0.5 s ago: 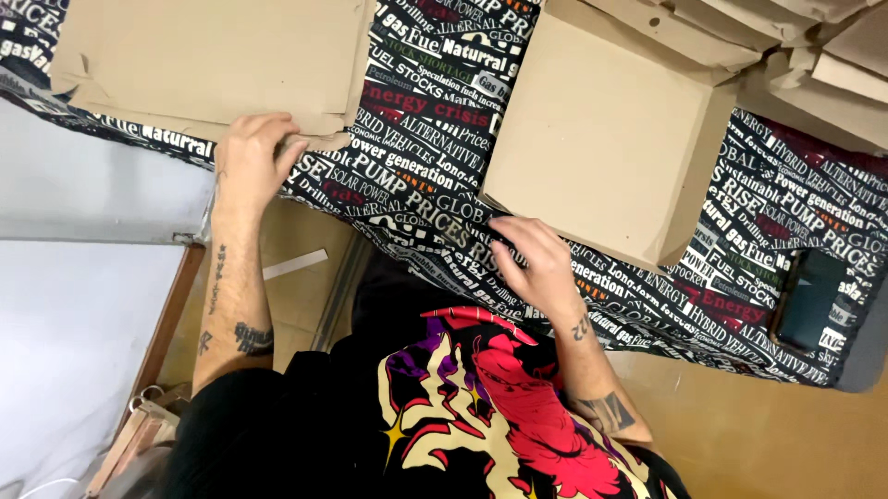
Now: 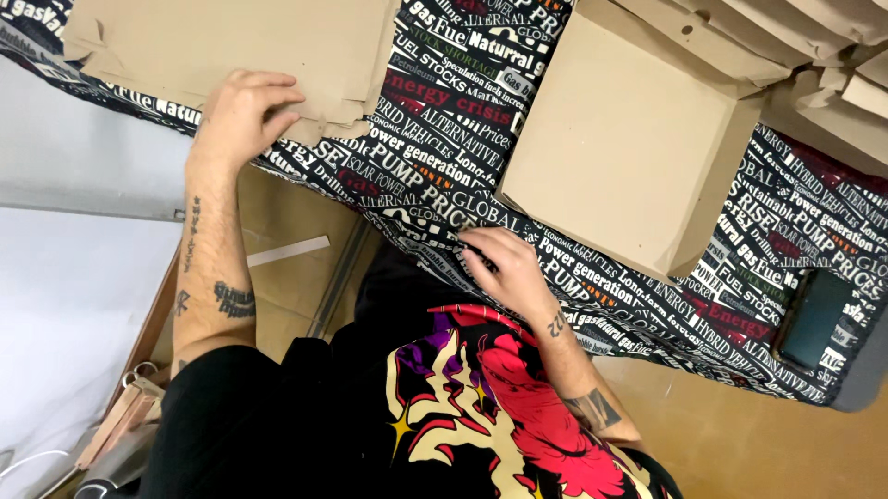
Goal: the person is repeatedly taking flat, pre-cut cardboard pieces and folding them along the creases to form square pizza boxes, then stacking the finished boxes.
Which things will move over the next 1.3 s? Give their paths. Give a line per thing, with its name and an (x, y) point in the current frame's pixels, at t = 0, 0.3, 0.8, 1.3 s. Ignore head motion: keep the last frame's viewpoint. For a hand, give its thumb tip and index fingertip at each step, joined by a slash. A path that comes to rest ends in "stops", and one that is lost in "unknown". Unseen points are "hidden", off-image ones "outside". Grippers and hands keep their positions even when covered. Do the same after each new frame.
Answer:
flat pre-cut cardboard sheet: (233, 50) (233, 41) (294, 76) (298, 81)
left hand: (299, 116)/(302, 99) (309, 89)/(312, 90) (347, 192)/(346, 194) (374, 216)/(366, 214)
right hand: (463, 252)/(459, 238) (456, 253)/(451, 241) (407, 193)/(396, 166) (381, 183)/(380, 168)

